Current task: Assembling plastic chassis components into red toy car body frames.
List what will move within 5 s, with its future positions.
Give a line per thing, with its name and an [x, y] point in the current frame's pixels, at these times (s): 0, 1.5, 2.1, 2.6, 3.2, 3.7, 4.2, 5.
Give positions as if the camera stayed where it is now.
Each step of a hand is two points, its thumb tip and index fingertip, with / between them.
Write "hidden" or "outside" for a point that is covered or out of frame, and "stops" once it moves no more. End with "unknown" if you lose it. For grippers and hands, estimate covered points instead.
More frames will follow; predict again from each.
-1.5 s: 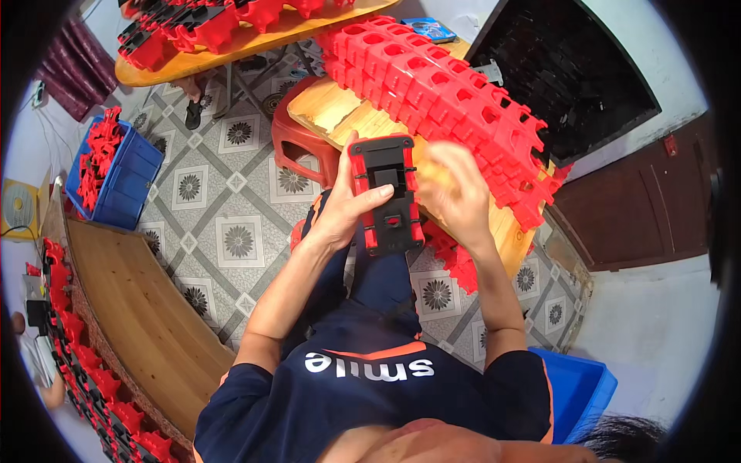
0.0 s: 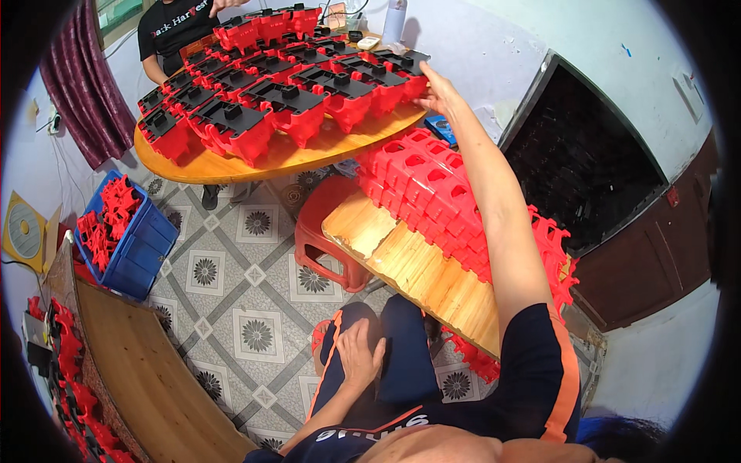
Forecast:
red toy car body frame: hidden [577, 258] [467, 280] [470, 296] hidden hidden [424, 315] [380, 326]
black plastic chassis: hidden hidden hidden hidden hidden [561, 117] [508, 264] [383, 310]
left hand: [382, 340]/[365, 320] [555, 289]/[555, 225] [446, 286]/[455, 255] [457, 300]/[451, 268] unknown
right hand: [422, 60]/[417, 72] [570, 294]/[580, 290] [562, 162]/[571, 162] [573, 163]/[576, 161] [537, 115]/[548, 99] [557, 118]/[559, 98] [523, 279]/[552, 237] [393, 317]/[404, 305]

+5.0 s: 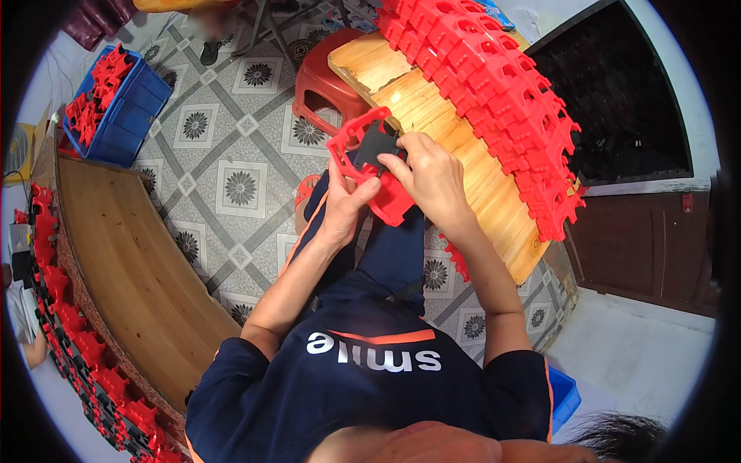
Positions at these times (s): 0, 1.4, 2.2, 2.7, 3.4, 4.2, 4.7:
red toy car body frame: [370, 168] [365, 171] [395, 194] [392, 190] [360, 125] [410, 123] [416, 92]
black plastic chassis: [377, 148] [388, 172] [400, 195] [396, 195] [360, 126] [415, 115] [426, 85]
left hand: [379, 179]/[352, 141] [366, 184]/[347, 135] [390, 203]/[376, 142] [381, 157]/[378, 134] [382, 199]/[316, 111] [427, 177]/[410, 108] [431, 125]/[405, 78]
right hand: [388, 159]/[403, 147] [399, 215]/[391, 194] [424, 144]/[413, 128] [397, 175]/[406, 130] [382, 174]/[388, 117] [439, 148]/[444, 130] [522, 206]/[536, 203]

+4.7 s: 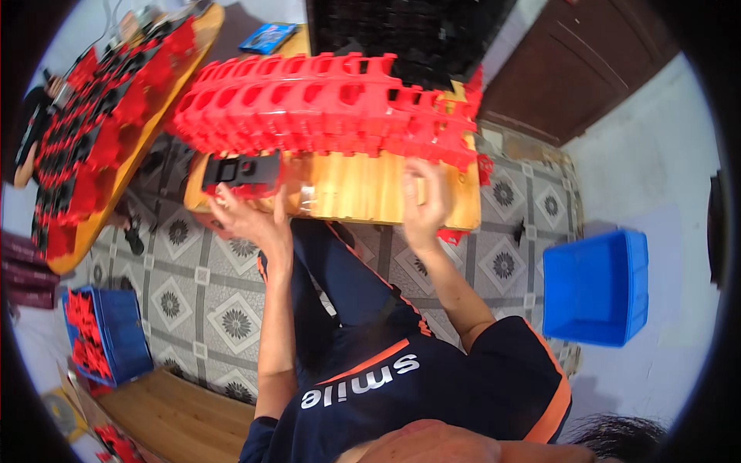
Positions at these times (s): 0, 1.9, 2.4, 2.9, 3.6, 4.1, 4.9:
red toy car body frame: hidden [379, 210] [345, 224] [339, 232] [358, 241] [317, 230] [273, 261]
black plastic chassis: hidden [428, 88] [370, 219] [359, 224] [361, 239] [314, 233] [269, 266]
left hand: [280, 188]/[225, 183] [359, 215]/[351, 192] [338, 228]/[320, 198] [334, 234]/[324, 197] [358, 248]/[318, 205] [308, 235]/[281, 218] [295, 274]/[252, 253]
right hand: [403, 176]/[414, 159] [451, 100]/[444, 88] [393, 244]/[380, 230] [386, 247]/[369, 234] [355, 202]/[348, 178] [373, 250]/[347, 195] [317, 263]/[304, 219]

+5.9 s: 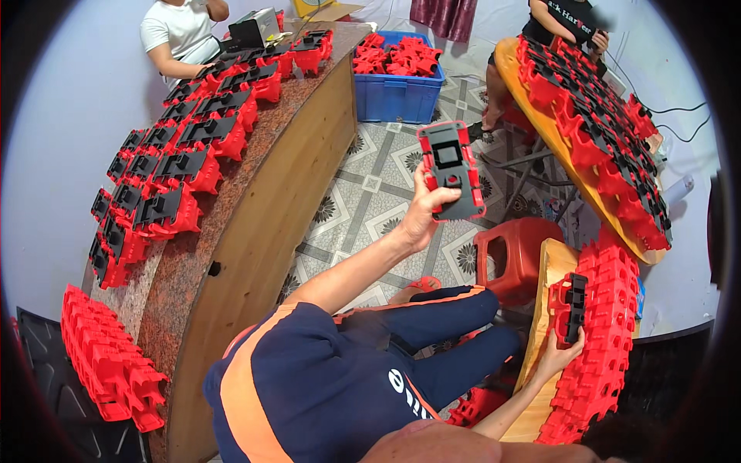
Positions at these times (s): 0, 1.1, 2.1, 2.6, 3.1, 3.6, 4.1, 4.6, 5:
red toy car body frame: [564, 310] [434, 180] [342, 208] [151, 269] hidden hidden hidden hidden hidden
black plastic chassis: [573, 309] [442, 167] [344, 194] [145, 262] hidden hidden hidden hidden hidden
red toy car body frame: [452, 171] hidden [87, 236] hidden hidden hidden hidden hidden hidden
black plastic chassis: [452, 171] hidden [82, 231] hidden hidden hidden hidden hidden hidden
red toy car body frame: hidden hidden hidden hidden hidden [564, 431] [560, 431] [555, 440] [543, 459]
left hand: [456, 194]/[437, 158] [74, 118]/[58, 138] [86, 226]/[89, 236] [53, 139]/[31, 140] [341, 40]/outside [521, 350]/[557, 340] [524, 425]/[554, 435] [530, 437]/[549, 441] [531, 436]/[546, 443]
right hand: [558, 329]/[582, 326] [445, 207]/[471, 179] [375, 242]/[385, 194] [190, 290]/[169, 242] [252, 265]/[256, 228] [527, 390]/[541, 400] [545, 436]/[550, 435] [537, 449]/[542, 449] outside

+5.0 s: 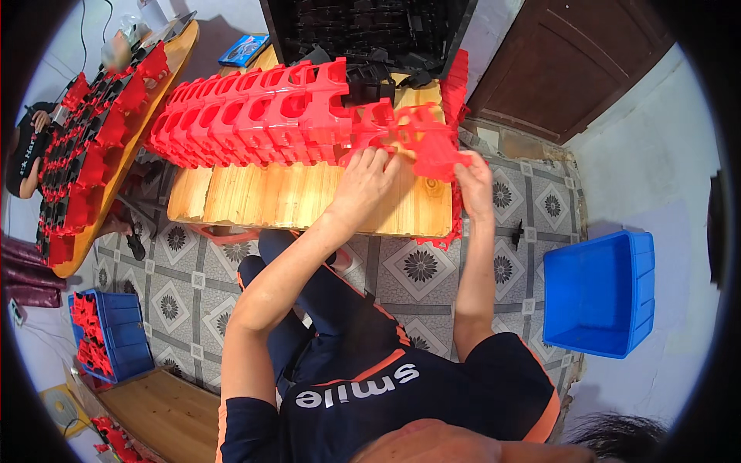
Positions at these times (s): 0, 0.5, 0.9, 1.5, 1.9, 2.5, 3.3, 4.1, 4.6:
red toy car body frame: [428, 144] [380, 221] [342, 270] [297, 248] [255, 264] [247, 275] [187, 289] [84, 336] hidden
black plastic chassis: hidden hidden hidden [374, 58] [264, 253] [251, 271] [197, 279] [81, 321] hidden
left hand: [384, 183]/[395, 157] [398, 248]/[366, 192] [353, 298]/[317, 245] [281, 260]/[282, 231] [249, 267]/[253, 234] [253, 280]/[232, 239] [179, 296]/[164, 281] [123, 349]/[76, 365] unknown
right hand: [454, 163]/[455, 151] [425, 148]/[419, 140] [352, 91]/[352, 78] [377, 43]/[378, 33] [310, 261]/[280, 260] [286, 278]/[256, 275] [204, 262]/[197, 222] [115, 309]/[105, 284] [188, 313]/[180, 306]

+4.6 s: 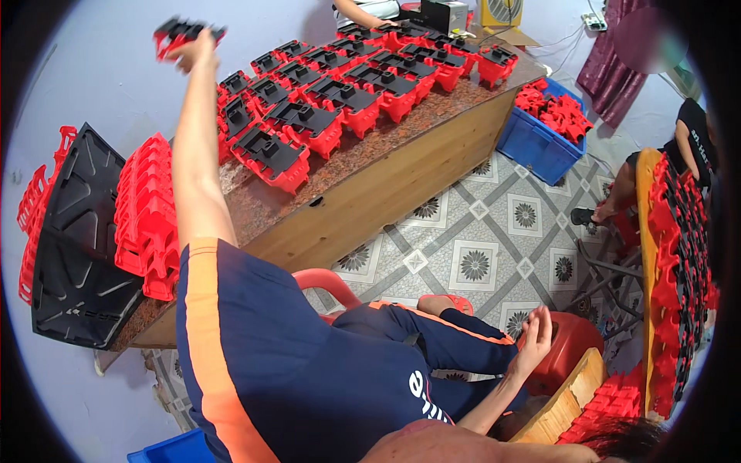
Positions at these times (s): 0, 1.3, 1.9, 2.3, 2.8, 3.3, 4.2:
red toy car body frame: outside outside outside outside [470, 452] [487, 444] [504, 426]
black plastic chassis: hidden hidden hidden outside outside outside [527, 457]
left hand: [210, 33]/[165, 62] [654, 197]/[668, 175] outside outside [489, 454]/[507, 434] [494, 445]/[522, 418] [505, 434]/[537, 402]
right hand: [537, 319]/[545, 307] [498, 425]/[507, 426] outside outside outside outside [489, 443]/[494, 457]

